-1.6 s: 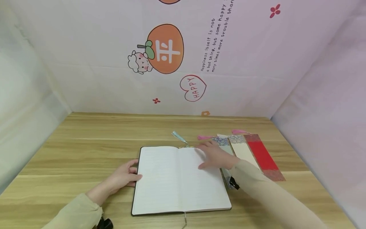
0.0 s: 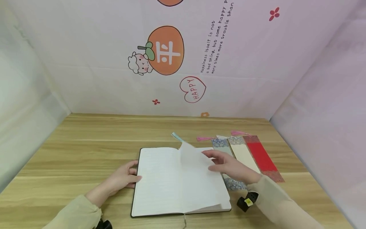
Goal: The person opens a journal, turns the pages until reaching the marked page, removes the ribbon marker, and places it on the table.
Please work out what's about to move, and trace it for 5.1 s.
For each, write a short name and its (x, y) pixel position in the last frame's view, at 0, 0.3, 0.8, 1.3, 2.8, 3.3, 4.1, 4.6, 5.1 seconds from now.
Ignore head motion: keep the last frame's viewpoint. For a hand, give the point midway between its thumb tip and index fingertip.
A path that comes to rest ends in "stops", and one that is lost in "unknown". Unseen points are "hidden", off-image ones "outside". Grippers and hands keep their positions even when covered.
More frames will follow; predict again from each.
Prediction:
right hand: (207, 160) (198, 157) (175, 191) (178, 193) (201, 160) (205, 170) (201, 158) (171, 184) (167, 199)

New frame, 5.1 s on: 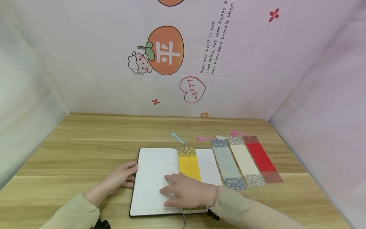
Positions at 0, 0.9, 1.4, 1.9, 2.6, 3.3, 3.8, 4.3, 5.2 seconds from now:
yellow bookmark with blue tassel: (189, 170) (189, 170) (189, 170) (190, 177) (190, 176) (231, 151) (267, 148) (282, 154) (281, 156)
right hand: (166, 198) (199, 158) (201, 157) (196, 159) (196, 160) (235, 136) (270, 135) (285, 143) unknown

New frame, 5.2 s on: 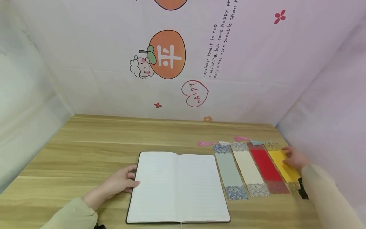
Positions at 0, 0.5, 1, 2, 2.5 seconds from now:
black-covered journal: (178, 188) (178, 188) (178, 187) (197, 186) (204, 186)
left hand: (142, 174) (143, 175) (143, 170) (191, 175) (198, 200)

